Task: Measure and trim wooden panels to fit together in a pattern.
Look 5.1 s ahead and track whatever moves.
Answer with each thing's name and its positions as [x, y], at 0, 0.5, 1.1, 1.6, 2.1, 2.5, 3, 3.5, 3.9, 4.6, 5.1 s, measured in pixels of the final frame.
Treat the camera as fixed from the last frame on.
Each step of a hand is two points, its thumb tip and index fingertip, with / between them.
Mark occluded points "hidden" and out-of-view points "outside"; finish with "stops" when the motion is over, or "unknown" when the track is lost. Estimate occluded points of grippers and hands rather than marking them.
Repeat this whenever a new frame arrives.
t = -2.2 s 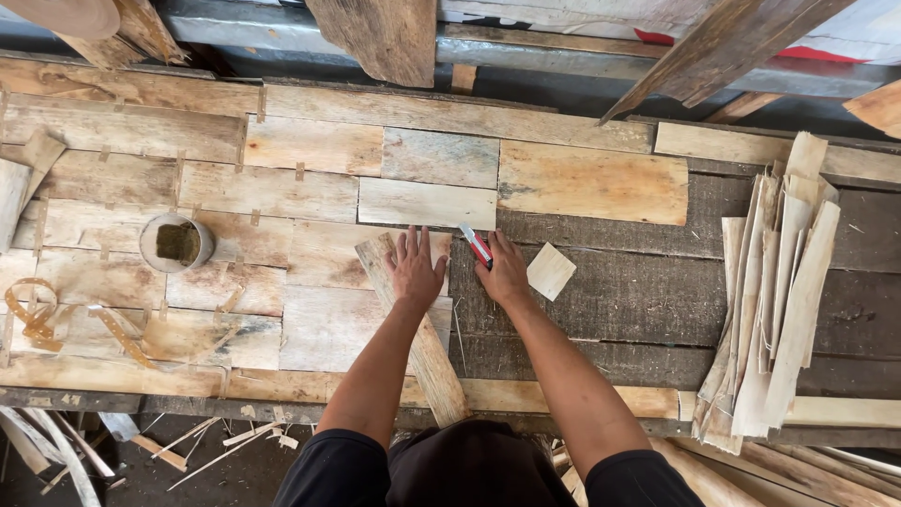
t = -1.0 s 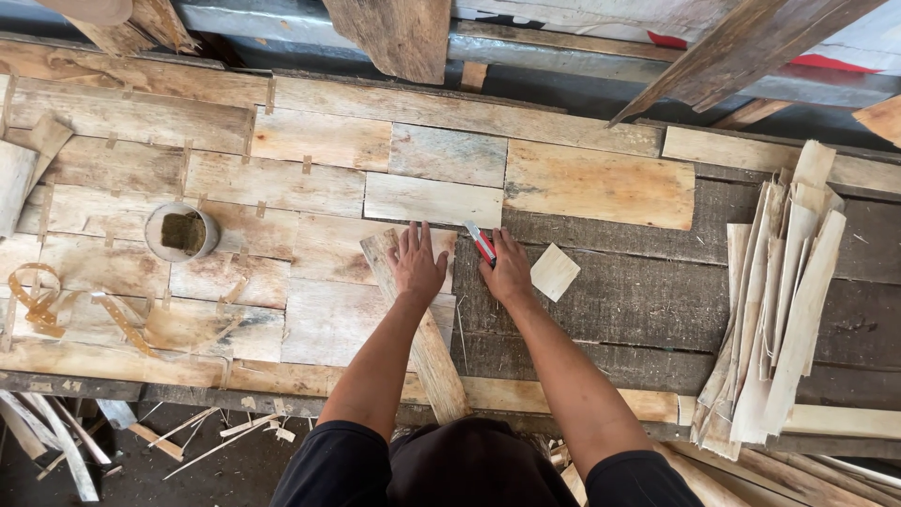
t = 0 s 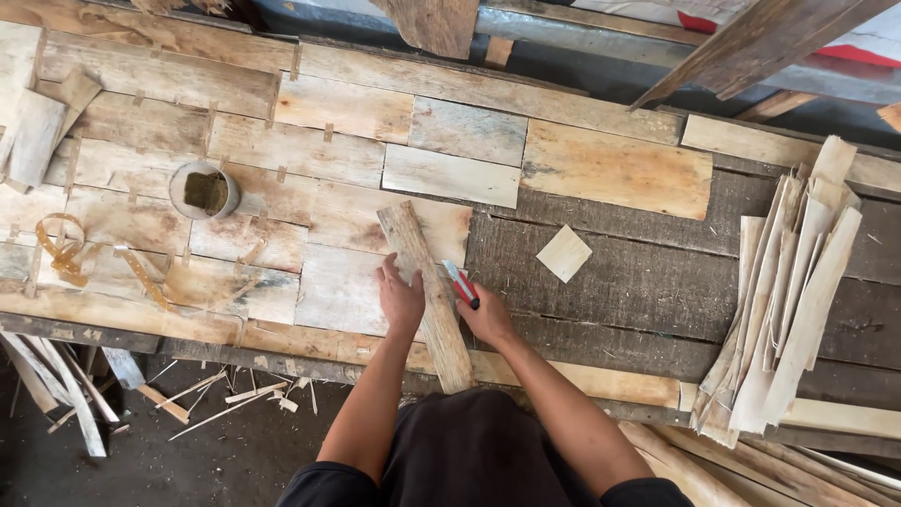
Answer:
long narrow wood veneer strip: [428, 296] [438, 289] [460, 288] [471, 324] [490, 297] [489, 303] [523, 308] [519, 310] [525, 306] [531, 309] [532, 308]
red utility knife: [463, 286] [471, 278] [510, 281] [511, 302] [533, 278] [533, 287] [552, 287] [548, 267] [565, 272] [618, 253] [551, 238]
small square veneer piece: [565, 253] [565, 253] [565, 253] [565, 253] [565, 253] [565, 253] [565, 253] [565, 253] [570, 257] [587, 268] [588, 265]
left hand: [419, 272]/[393, 254] [419, 266]/[411, 267] [446, 273]/[447, 269] [482, 311]/[480, 308] [444, 283]/[419, 266] [428, 266]/[409, 252] [509, 289]/[502, 272] [509, 288]/[502, 278] [512, 284]/[509, 274] [520, 288]/[510, 266] [525, 287]/[532, 258]
right hand: [458, 301]/[461, 289] [462, 300]/[464, 302] [488, 297]/[488, 292] [511, 314]/[523, 309] [524, 294]/[535, 287] [526, 303]/[535, 297] [533, 299]/[536, 304] [549, 281]/[559, 251] [564, 291]/[573, 258] [605, 264]/[621, 255] [541, 255]/[563, 226]

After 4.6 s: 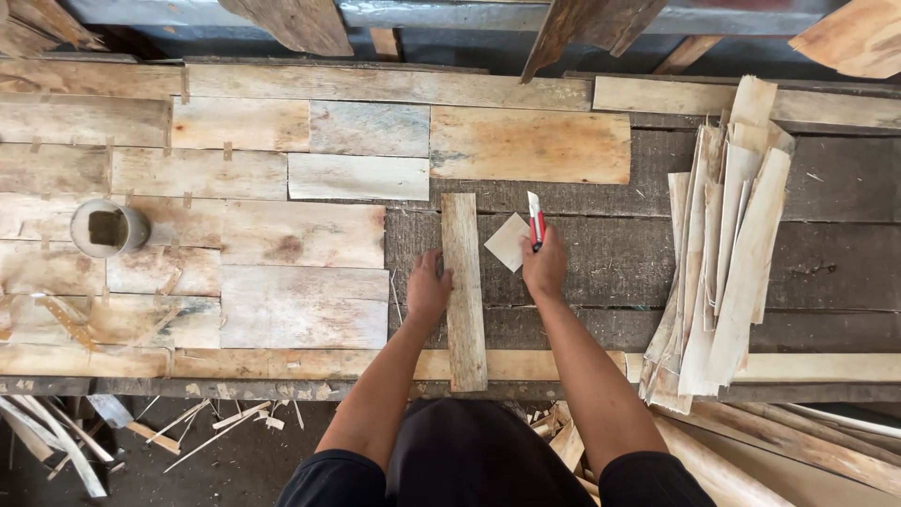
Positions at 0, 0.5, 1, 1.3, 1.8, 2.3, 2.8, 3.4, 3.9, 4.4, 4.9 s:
red utility knife: [536, 223] [468, 217] [467, 213] [465, 212] [466, 209] [466, 209] [465, 213] [464, 218] [464, 226] [464, 230] [464, 240]
left hand: [449, 272]/[438, 251] [454, 270]/[457, 240] stops
right hand: [526, 235]/[540, 223] [460, 236]/[478, 202] [459, 234]/[478, 203] [457, 231]/[477, 201] [455, 231]/[473, 198] [455, 234]/[472, 201] [455, 238]/[474, 204] [454, 241]/[472, 209] [456, 252]/[472, 217] [456, 259]/[472, 225] [449, 268]/[470, 234]

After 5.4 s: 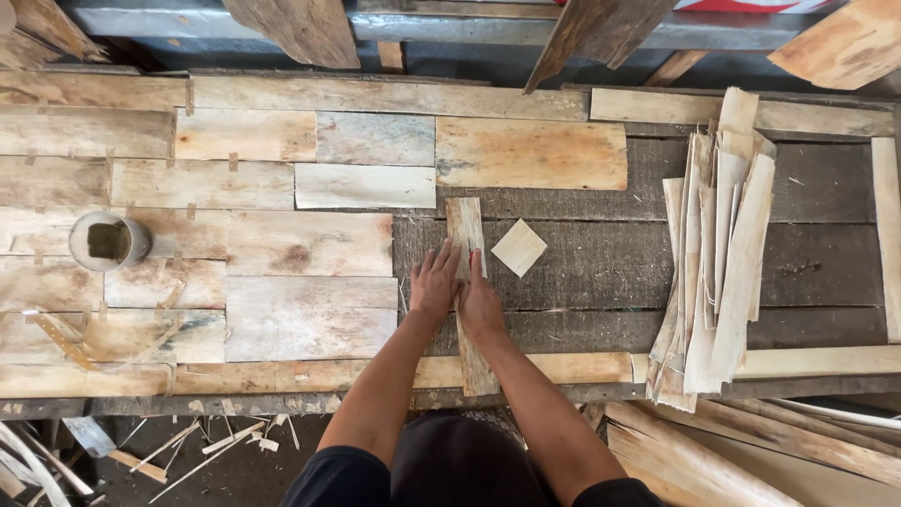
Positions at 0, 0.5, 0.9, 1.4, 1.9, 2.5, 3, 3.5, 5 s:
long narrow wood veneer strip: [463, 296] [466, 278] [468, 278] [467, 277] [467, 277] [466, 274] [467, 272] stops
red utility knife: [474, 255] [476, 244] [481, 225] [478, 216] [477, 213] [476, 215] [476, 220] [476, 226] hidden
right hand: [459, 280]/[481, 248] [467, 270]/[483, 235] [472, 245]/[493, 216] [468, 236]/[486, 206] [465, 236]/[484, 208] [465, 240]/[482, 210] [465, 247]/[483, 215] [467, 252]/[482, 219] [461, 266]/[482, 235]

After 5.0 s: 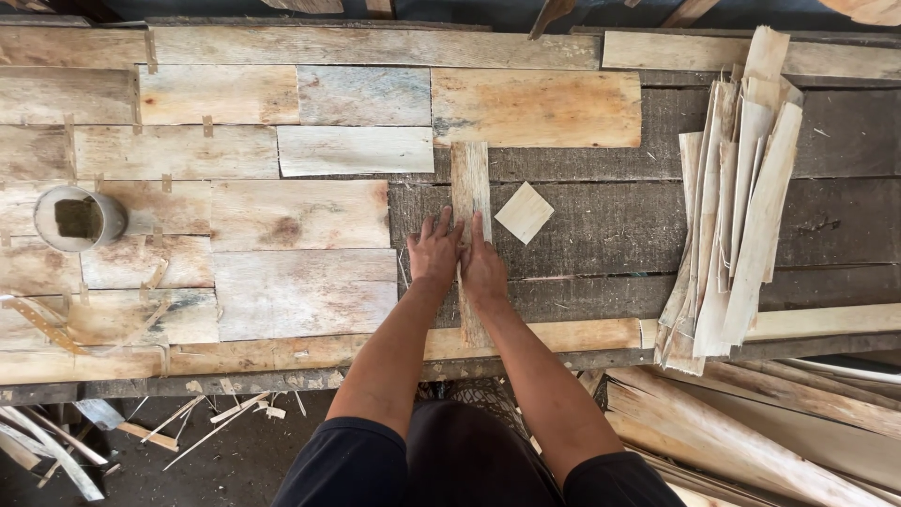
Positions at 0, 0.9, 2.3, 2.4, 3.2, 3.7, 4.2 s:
long narrow wood veneer strip: [469, 245] [471, 243] [471, 240] [472, 241] [474, 240] [479, 207] [477, 203]
right hand: [461, 246]/[483, 212] [462, 257]/[483, 227] [464, 280]/[483, 244] [463, 282]/[484, 245] [468, 293]/[488, 256] [466, 253]/[490, 219] [469, 252]/[489, 217]

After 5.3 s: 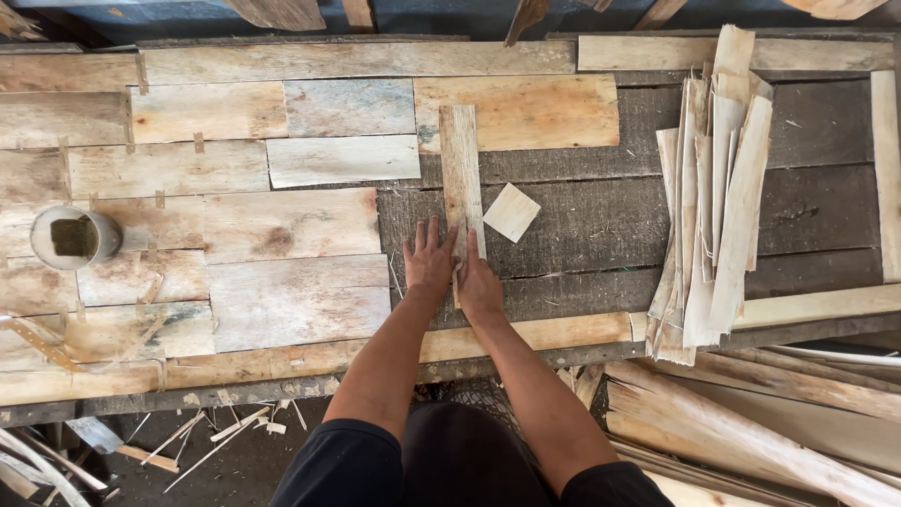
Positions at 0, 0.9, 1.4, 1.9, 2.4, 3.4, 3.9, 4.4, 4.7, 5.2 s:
long narrow wood veneer strip: [465, 206] [463, 206] [463, 205] [464, 205] [471, 190] [467, 166] stops
right hand: [459, 262]/[477, 227] [460, 286]/[479, 248] [460, 294]/[480, 256] [460, 307]/[480, 269] [464, 296]/[485, 259] [464, 265]/[480, 230] [464, 271]/[481, 234] [465, 278]/[482, 241] [463, 285]/[483, 248] [464, 291]/[483, 251]

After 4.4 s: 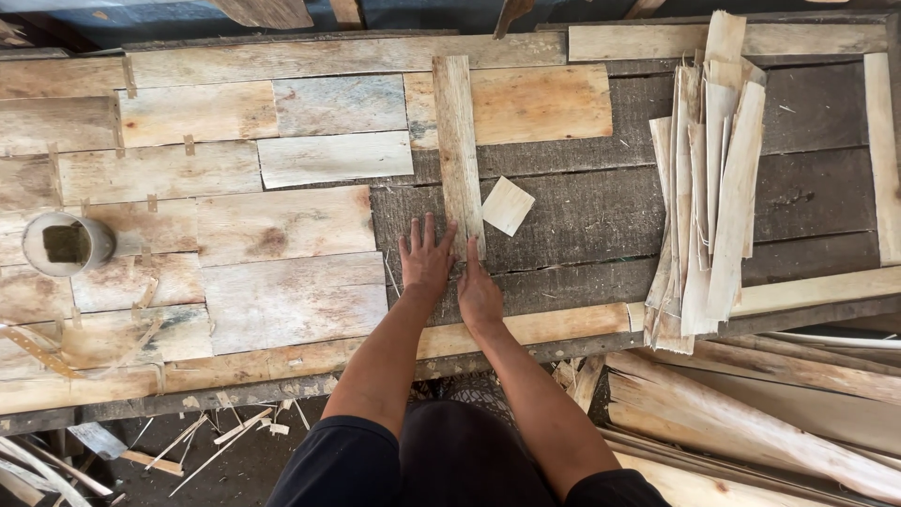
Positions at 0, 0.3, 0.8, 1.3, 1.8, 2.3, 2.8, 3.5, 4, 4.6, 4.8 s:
red utility knife: hidden hidden hidden hidden hidden [483, 302] [478, 271] [475, 268] [476, 266] [476, 279] [476, 287]
right hand: [461, 275]/[477, 237] [459, 282]/[478, 245] [460, 288]/[478, 247] [458, 297]/[479, 256] [460, 308]/[479, 267] [477, 319]/[492, 283] [476, 294]/[484, 258] [472, 293]/[483, 259] [467, 301]/[483, 261] [469, 311]/[486, 271] [471, 319]/[487, 282]

